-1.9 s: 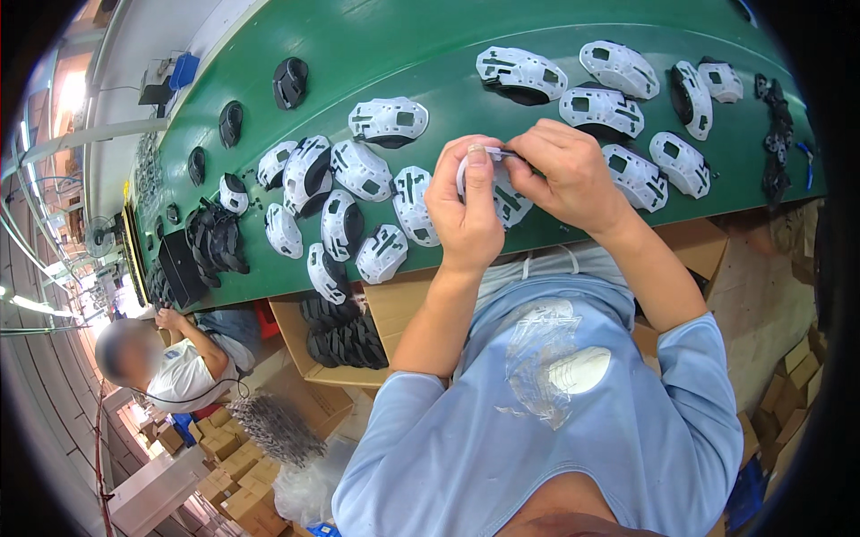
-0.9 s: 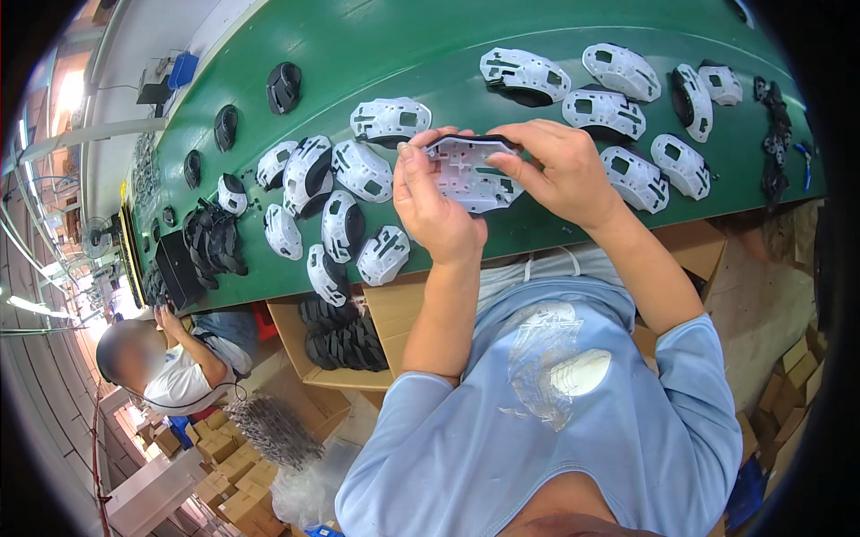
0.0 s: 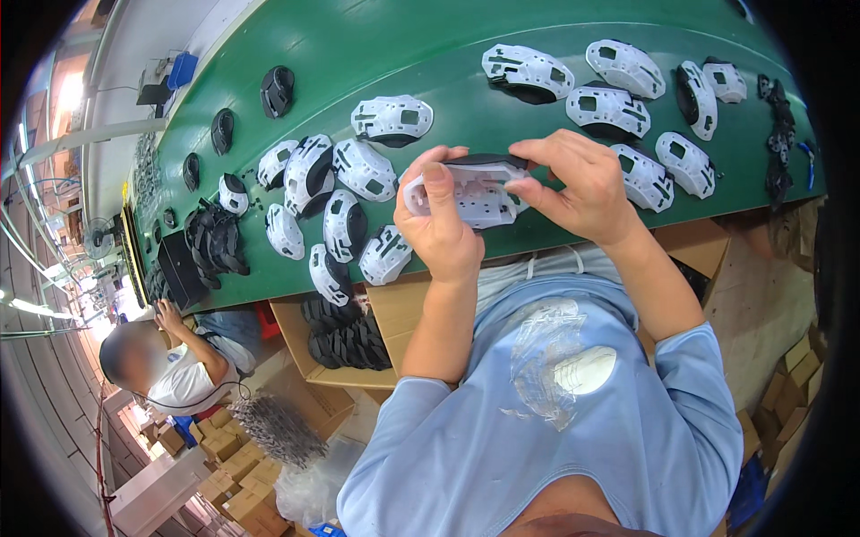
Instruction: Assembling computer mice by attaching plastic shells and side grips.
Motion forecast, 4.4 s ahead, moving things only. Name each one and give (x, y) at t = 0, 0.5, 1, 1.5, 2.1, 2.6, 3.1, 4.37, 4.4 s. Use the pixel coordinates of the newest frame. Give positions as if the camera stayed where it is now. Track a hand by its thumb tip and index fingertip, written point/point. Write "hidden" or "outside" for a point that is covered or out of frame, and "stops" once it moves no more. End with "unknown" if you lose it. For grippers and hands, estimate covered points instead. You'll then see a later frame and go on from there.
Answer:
white mouse shell with black side grips: (468, 189) (482, 216) (468, 194) (475, 180) (483, 185) (493, 151) (502, 149) stops
white mouse shell with black side grips: (329, 274) (329, 274) (329, 274) (329, 274) (329, 274) (329, 270) (272, 239) (262, 249) (262, 249)
left hand: (428, 171)/(441, 151) (517, 262)/(471, 188) (464, 184)/(449, 160) (428, 147)/(456, 134) (460, 168)/(470, 157) (349, 265)/(303, 270) (270, 236)/(249, 243) (497, 178)/(482, 116) (499, 177)/(482, 118)
right hand: (514, 183)/(520, 147) (518, 225)/(513, 171) (502, 200)/(499, 159) (507, 169)/(514, 147) (516, 155)/(488, 143) (511, 164)/(497, 123) (524, 166)/(507, 124) (545, 137)/(536, 102) (551, 140)/(541, 106)

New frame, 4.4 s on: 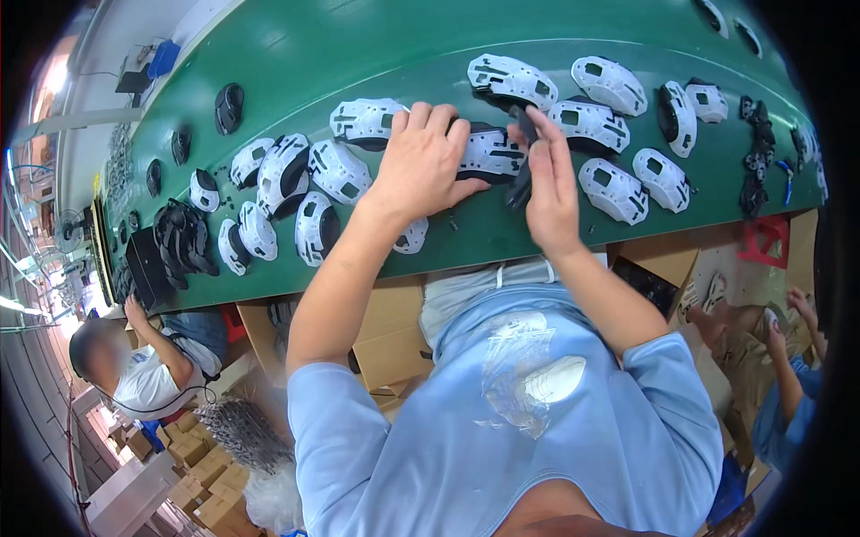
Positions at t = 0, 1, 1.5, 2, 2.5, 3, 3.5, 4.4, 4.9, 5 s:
white mouse shell with black side grips: (484, 153) (441, 173) (475, 185) (475, 191) (435, 185) (437, 187) (447, 180) (459, 178) (466, 197) (470, 189)
black mouse top cover: (523, 158) (546, 202) (494, 183) (487, 190) (437, 180) (439, 182) (448, 176) (460, 173) (466, 197) (470, 189)
left hand: (474, 184)/(462, 123) (419, 237)/(399, 98) (475, 253)/(454, 117) (509, 244)/(462, 126) (407, 185)/(435, 104) (403, 197)/(433, 110) (425, 172)/(435, 111) (419, 170)/(426, 134) (468, 187)/(465, 182) (468, 177)/(462, 182)
right hand: (531, 149)/(523, 115) (556, 217)/(537, 154) (491, 225)/(493, 169) (490, 220)/(485, 173) (497, 205)/(491, 162) (497, 203)/(483, 172) (484, 215)/(477, 168) (482, 221)/(476, 190) (485, 215)/(476, 167) (489, 207)/(481, 160)

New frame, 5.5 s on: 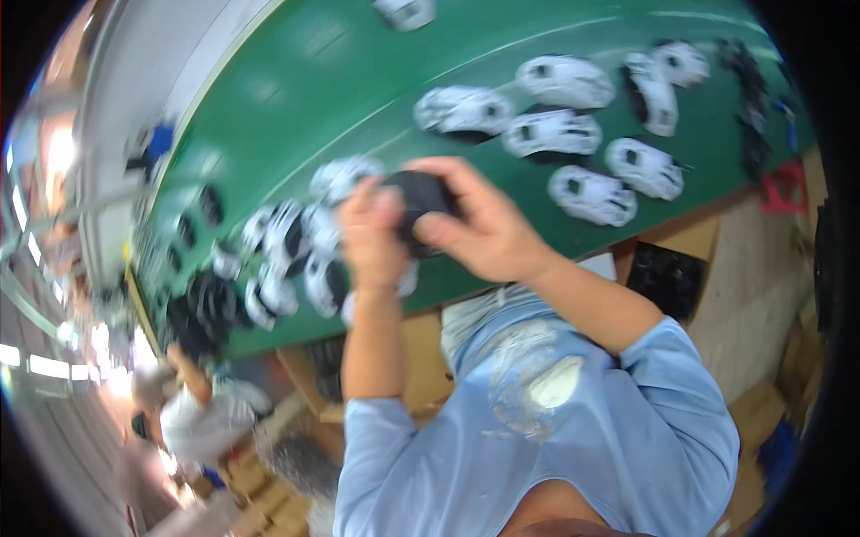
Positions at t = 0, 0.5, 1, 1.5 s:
white mouse shell with black side grips: (417, 208) (311, 99) stops
black mouse top cover: (417, 205) (311, 99) stops
white perforated mouse shell: (406, 11) (406, 11) (378, 7) (374, 45)
small black side grip: hidden hidden (727, 48) (707, 19)
left hand: (369, 185)/(385, 178) (296, 56)/(271, 73) (413, 16)/(354, 18) (377, 25)/(386, 38)
right hand: (426, 225)/(419, 174) (702, 133)/(694, 125) (716, 49)/(722, 43) (706, 23)/outside

